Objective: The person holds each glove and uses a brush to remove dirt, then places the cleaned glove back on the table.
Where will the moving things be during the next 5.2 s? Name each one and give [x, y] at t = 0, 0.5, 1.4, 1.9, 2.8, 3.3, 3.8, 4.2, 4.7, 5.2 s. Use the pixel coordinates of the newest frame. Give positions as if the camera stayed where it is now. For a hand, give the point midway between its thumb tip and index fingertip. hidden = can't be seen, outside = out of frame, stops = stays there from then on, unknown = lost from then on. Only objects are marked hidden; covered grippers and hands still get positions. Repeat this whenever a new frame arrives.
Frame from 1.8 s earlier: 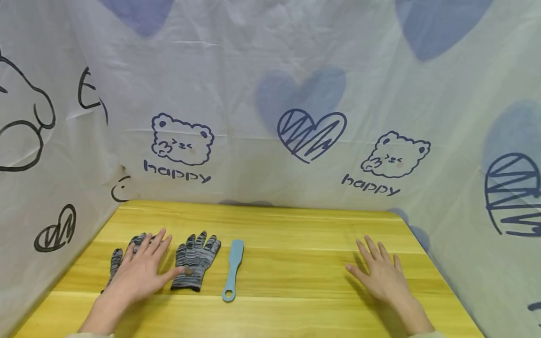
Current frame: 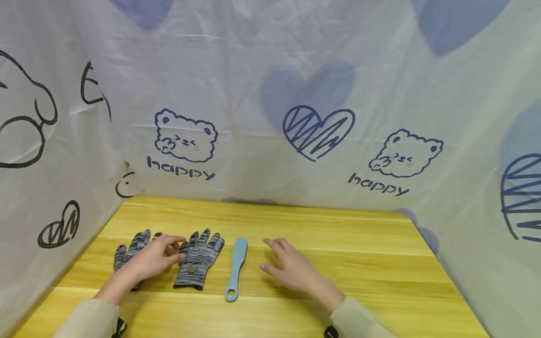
gray striped knit glove: [199, 258] [199, 258] [200, 260] [199, 254] [206, 251] [207, 240] [223, 226] [245, 218] [260, 221] [264, 224]
light blue brush: [237, 269] [236, 268] [243, 259] [246, 260] [258, 254] [274, 239] [283, 223] [285, 226] [282, 237] [282, 242]
left hand: [189, 244] [192, 252] [194, 254] [188, 245] [192, 246] [197, 234] [216, 222] [239, 215] [257, 218] [260, 222]
right hand: [261, 247] [235, 254] [239, 254] [243, 253] [254, 245] [268, 231] [279, 219] [282, 225] [279, 234] [279, 239]

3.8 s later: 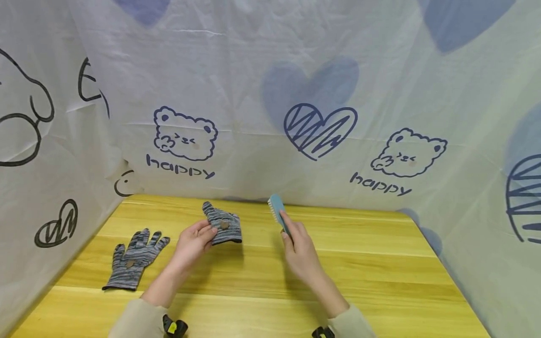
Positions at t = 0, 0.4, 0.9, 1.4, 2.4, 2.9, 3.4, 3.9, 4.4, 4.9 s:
gray striped knit glove: [223, 225] [245, 217] [260, 221] [264, 225] [261, 225] [260, 225] [261, 224] [262, 227] [266, 232] [268, 231]
light blue brush: [284, 223] [286, 226] [282, 238] [282, 243] [287, 238] [287, 241] [297, 233] [283, 243] [287, 243] [295, 234]
left hand: [215, 222] [239, 215] [258, 218] [260, 222] [255, 222] [253, 221] [253, 221] [255, 222] [262, 229] [262, 230]
right hand: [279, 219] [283, 225] [279, 235] [279, 239] [283, 234] [284, 236] [292, 229] [280, 238] [284, 237] [291, 229]

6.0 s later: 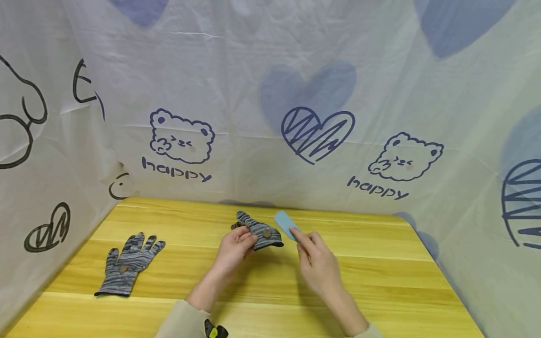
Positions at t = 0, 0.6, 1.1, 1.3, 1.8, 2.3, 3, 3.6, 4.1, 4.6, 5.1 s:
light blue brush: [297, 238] [287, 248] [296, 239] [286, 245] [285, 249] [293, 244] [294, 244] [300, 247] [286, 246] [282, 251] [293, 244]
right hand: [291, 233] [283, 241] [290, 234] [283, 240] [281, 244] [288, 238] [288, 237] [295, 238] [282, 239] [277, 244] [288, 237]

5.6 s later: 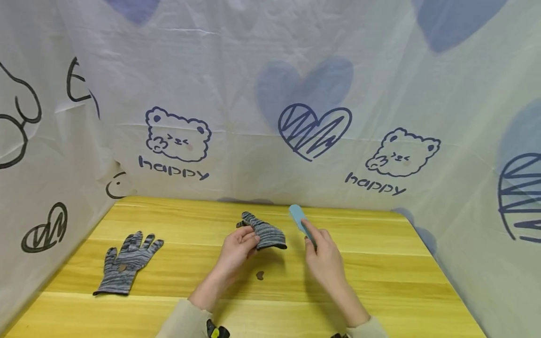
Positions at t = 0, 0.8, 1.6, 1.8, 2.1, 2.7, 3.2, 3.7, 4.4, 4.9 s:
gray striped knit glove: [266, 234] [273, 238] [273, 240] [274, 239] [280, 236] [283, 230] [277, 232] [280, 230] [277, 233] [269, 234]
light blue brush: [306, 232] [289, 239] [287, 242] [289, 239] [295, 235] [307, 227] [299, 229] [302, 230] stops
left hand: [255, 229] [267, 236] [269, 239] [274, 238] [275, 235] [280, 242] [287, 251] [278, 243] [270, 236] [259, 232]
right hand: [300, 227] [274, 246] [275, 248] [280, 243] [287, 237] [297, 229] [291, 233] [293, 232] [289, 236] [298, 229]

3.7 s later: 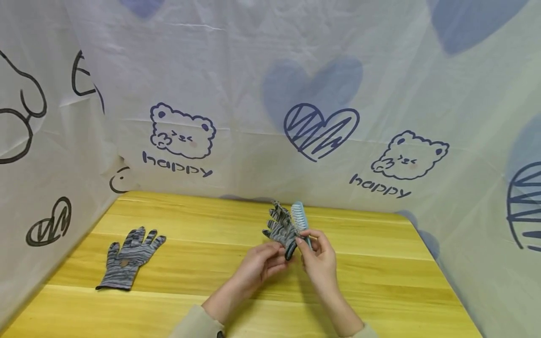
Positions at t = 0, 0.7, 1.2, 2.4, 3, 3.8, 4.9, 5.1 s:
gray striped knit glove: [283, 230] [279, 234] [271, 234] stops
light blue brush: [305, 231] [301, 236] [305, 235] [282, 243] [290, 240] [282, 242] [287, 242] [293, 241]
left hand: [281, 243] [273, 236] [262, 232] stops
right hand: [296, 234] [292, 237] [301, 230] [278, 239] [286, 235] [278, 239] [285, 237] [289, 235]

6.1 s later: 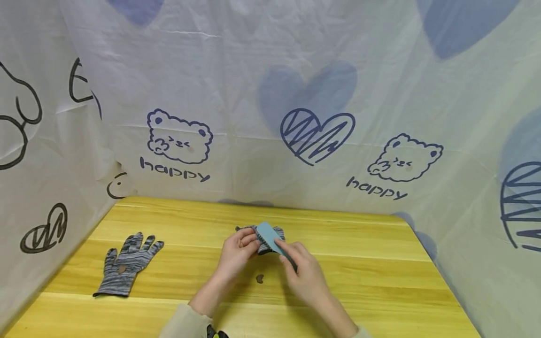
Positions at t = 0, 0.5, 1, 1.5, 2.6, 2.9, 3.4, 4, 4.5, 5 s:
gray striped knit glove: [267, 239] [266, 239] [266, 238] [257, 231] [228, 260] stops
light blue brush: [277, 248] [281, 247] [288, 243] [299, 236] [301, 236] [301, 236] [300, 237] [300, 238] [302, 234] [311, 231]
left hand: [256, 231] [256, 231] [256, 232] [246, 227] [218, 262] [214, 264] [221, 259] [223, 270] [214, 243] [173, 226]
right hand: [276, 243] [279, 242] [285, 239] [295, 233] [296, 233] [296, 234] [295, 234] [295, 235] [298, 232] [307, 229]

